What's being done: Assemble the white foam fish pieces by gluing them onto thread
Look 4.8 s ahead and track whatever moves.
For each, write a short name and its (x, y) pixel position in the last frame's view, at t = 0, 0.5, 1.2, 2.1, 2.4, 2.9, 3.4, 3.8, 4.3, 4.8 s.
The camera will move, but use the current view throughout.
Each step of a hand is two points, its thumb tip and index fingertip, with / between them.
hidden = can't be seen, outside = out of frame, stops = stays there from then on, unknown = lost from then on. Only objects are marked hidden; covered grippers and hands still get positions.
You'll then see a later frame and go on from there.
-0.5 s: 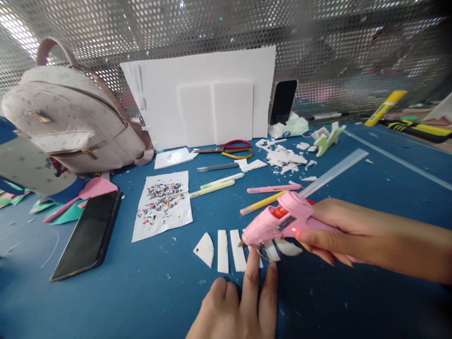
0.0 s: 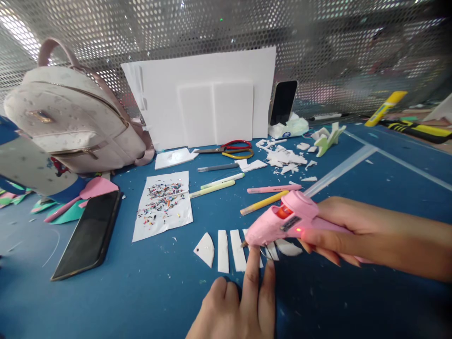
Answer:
right hand: (295, 234)/(310, 254) (303, 246)/(314, 256) (303, 251)/(309, 255) (297, 246)/(294, 250) (289, 237)/(296, 250) (293, 230)/(304, 251) (298, 246)/(295, 250) (290, 241)/(287, 248) (301, 240)/(312, 253) (297, 246)/(291, 250)

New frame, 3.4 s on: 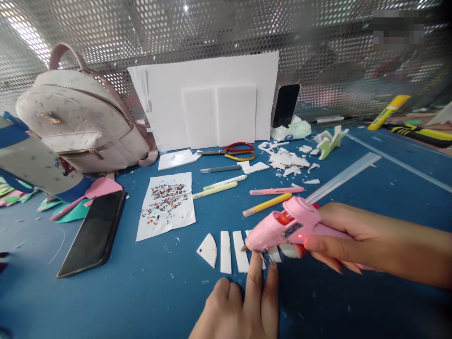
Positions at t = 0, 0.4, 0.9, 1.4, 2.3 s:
right hand: (301, 248)/(298, 252) (293, 243)/(290, 251) (304, 242)/(314, 256) (300, 249)/(294, 252) (293, 244)/(292, 254)

